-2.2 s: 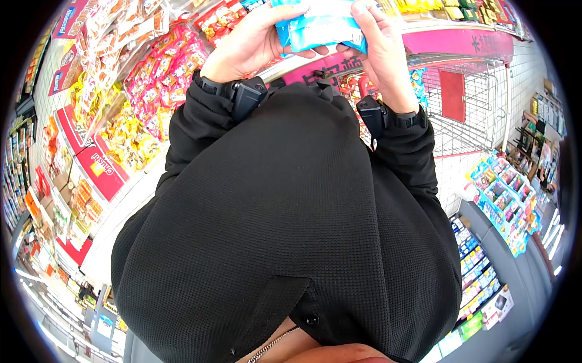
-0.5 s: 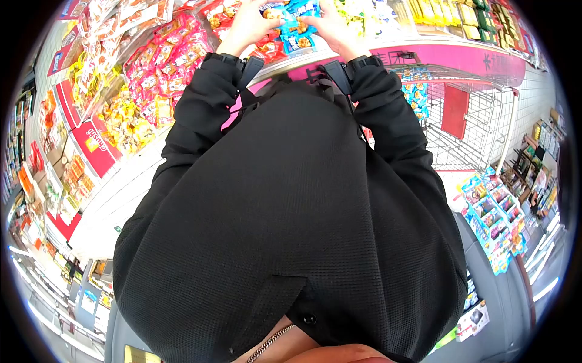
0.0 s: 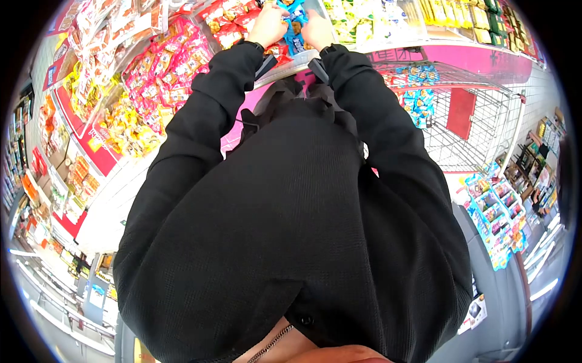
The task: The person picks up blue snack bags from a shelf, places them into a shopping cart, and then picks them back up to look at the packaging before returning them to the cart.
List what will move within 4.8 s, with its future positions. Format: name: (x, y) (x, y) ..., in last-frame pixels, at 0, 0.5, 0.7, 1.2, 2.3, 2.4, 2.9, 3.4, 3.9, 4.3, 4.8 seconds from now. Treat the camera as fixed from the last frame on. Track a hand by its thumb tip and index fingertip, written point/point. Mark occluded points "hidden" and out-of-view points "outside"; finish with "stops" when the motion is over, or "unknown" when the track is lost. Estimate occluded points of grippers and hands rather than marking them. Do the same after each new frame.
blue snack bag: (284, 9) (269, 3) (267, 3) (266, 1) (266, 1) (266, 1) (266, 1) (266, 1) hidden hidden hidden
blue snack bag: (298, 15) (289, 14) (287, 16) (283, 16) (280, 22) (279, 22) (281, 23) (281, 23) hidden hidden hidden
left hand: (280, 25)/(282, 18) (282, 26)/(288, 17) (278, 27)/(285, 15) (266, 32)/(273, 21) (275, 42)/(269, 15) (276, 42)/(268, 14) (273, 39)/(266, 12) (317, 30)/(319, 12) (433, 117)/(437, 112) (414, 99)/(417, 88) (412, 91)/(416, 79)
right hand: (301, 24)/(306, 15) (300, 21)/(299, 18) (300, 21)/(299, 24) (281, 22)/(281, 17) (282, 28)/(288, 28) (279, 28)/(283, 25) (310, 17)/(306, 8) (424, 104)/(421, 95) (426, 123)/(423, 124) (416, 110)/(420, 109) (411, 108)/(412, 105)

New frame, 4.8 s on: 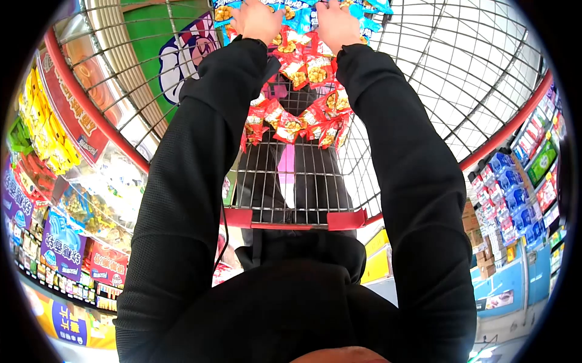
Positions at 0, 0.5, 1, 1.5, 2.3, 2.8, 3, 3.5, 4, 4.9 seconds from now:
blue snack bag: (271, 9) (279, 13) (294, 36) (273, 75) (251, 155) (232, 175) (223, 186) (188, 262) (165, 313) (180, 337)
blue snack bag: (311, 15) (317, 16) (339, 40) (337, 72) (313, 143) (286, 160) (273, 178) (223, 258) (172, 325) (186, 338)
left hand: (278, 10)/outside (285, 17)/(257, 2) (315, 55)/(305, 42) (261, 69)/(276, 58) (230, 157)/(251, 136) (213, 179)/(228, 144) (203, 192)/(218, 160) (181, 271)/(189, 249) (167, 323)/(146, 301) (183, 343)/(173, 333)
right hand: (325, 16)/(321, 7) (308, 28)/(333, 17) (333, 46)/(329, 47) (351, 72)/(344, 83) (336, 136)/(303, 137) (308, 165)/(290, 159) (292, 180)/(270, 163) (224, 274)/(216, 246) (178, 336)/(175, 318) (188, 344)/(176, 339)

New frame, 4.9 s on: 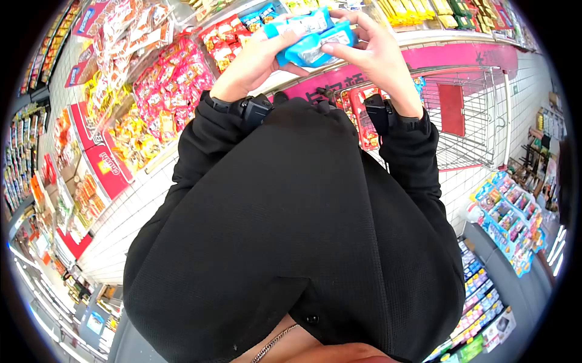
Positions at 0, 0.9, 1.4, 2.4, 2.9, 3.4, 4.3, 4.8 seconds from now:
blue snack bag: (298, 29) (300, 23) (286, 17) (266, 15) (255, 12) (248, 23) (247, 18) (259, 30)
blue snack bag: (321, 45) (295, 48) (285, 43) (266, 33) (259, 18) (274, 16) (268, 16) (270, 31)
left hand: (300, 30)/(309, 20) (266, 22)/(284, 24) (256, 18)/(278, 19) (237, 12)/(257, 10) (244, 10)/(254, 3) (254, 28)/(252, 11) (244, 18)/(242, 7) (252, 28)/(254, 22)
right hand: (326, 47)/(332, 30) (318, 17)/(314, 8) (314, 22)/(315, 18) (309, 9)/(307, 4) (296, 3)/outside (267, 17)/(263, 14) (266, 15)/(275, 5) (270, 31)/(266, 24)

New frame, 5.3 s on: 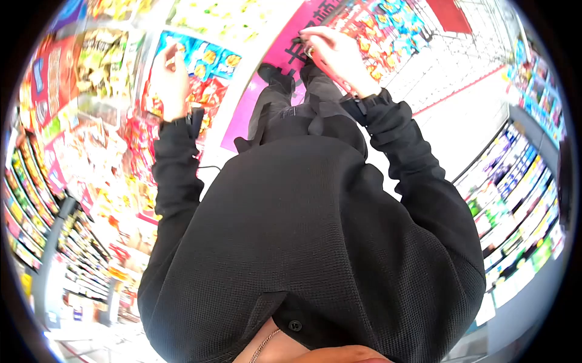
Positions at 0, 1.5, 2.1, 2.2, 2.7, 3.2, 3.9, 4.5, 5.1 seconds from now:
blue snack bag: hidden hidden (389, 27) (396, 29) (411, 36) (410, 38) (396, 31) (351, 22) (241, 69)
blue snack bag: hidden hidden (409, 43) (409, 44) (417, 50) (420, 54) (404, 45) (379, 33) (280, 53)
left hand: (181, 52)/(177, 43) (391, 24)/(391, 15) (394, 21)/(387, 17) (401, 25)/(393, 19) (416, 32)/(415, 28) (416, 36)/(410, 33) (402, 29)/(395, 24) (349, 14)/(345, 4) (257, 97)/(245, 35)
right hand: (311, 40)/(304, 32) (400, 18)/(405, 25) (410, 41)/(409, 44) (412, 43)/(409, 45) (425, 53)/(418, 49) (428, 58)/(422, 52) (413, 49)/(408, 41) (399, 38)/(386, 27) (284, 68)/(279, 21)

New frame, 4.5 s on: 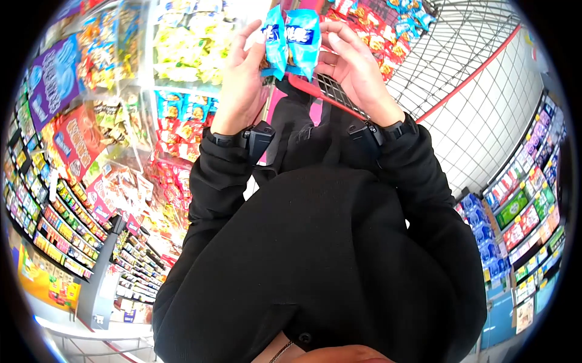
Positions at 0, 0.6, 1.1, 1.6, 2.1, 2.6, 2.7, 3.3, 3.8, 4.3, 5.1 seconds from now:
blue snack bag: (274, 42) (159, 159) (139, 181) (140, 208) (137, 202) (134, 198) (133, 196) (139, 178) (166, 149) (180, 112) (175, 112)
blue snack bag: (303, 42) (175, 141) (162, 197) (159, 206) (155, 202) (152, 197) (151, 195) (146, 182) (159, 140) (175, 106) (196, 102)
left hand: (260, 38)/(263, 23) (168, 188)/(150, 137) (131, 206)/(126, 187) (147, 232)/(128, 205) (141, 225)/(123, 201) (136, 222)/(120, 199) (134, 220)/(120, 197) (115, 206)/(113, 182) (150, 154)/(137, 141) (188, 119)/(178, 113) (191, 115)/(180, 108)
right hand: (329, 36)/(313, 28) (169, 166)/(168, 110) (161, 214)/(144, 177) (152, 217)/(146, 192) (140, 206)/(141, 193) (137, 200)/(138, 189) (136, 198)/(138, 188) (133, 180)/(124, 152) (148, 145)/(143, 139) (183, 112)/(175, 100) (205, 106)/(197, 98)

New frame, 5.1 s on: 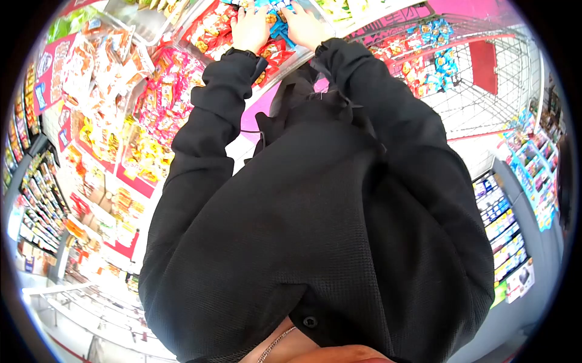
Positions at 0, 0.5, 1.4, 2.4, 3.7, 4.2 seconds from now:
blue snack bag: (253, 5) outside hidden hidden hidden hidden
blue snack bag: hidden hidden hidden (428, 53) (444, 75) (448, 88)
left hand: (269, 21)/(263, 6) (271, 28)/(269, 3) (454, 69)/(454, 64) (429, 36)/(422, 26) (451, 63)/(447, 61) (454, 68)/(446, 71)
right hand: (287, 25)/(284, 13) (286, 24)/(286, 13) (448, 78)/(446, 74) (432, 56)/(431, 56) (450, 78)/(446, 72) (454, 90)/(450, 85)

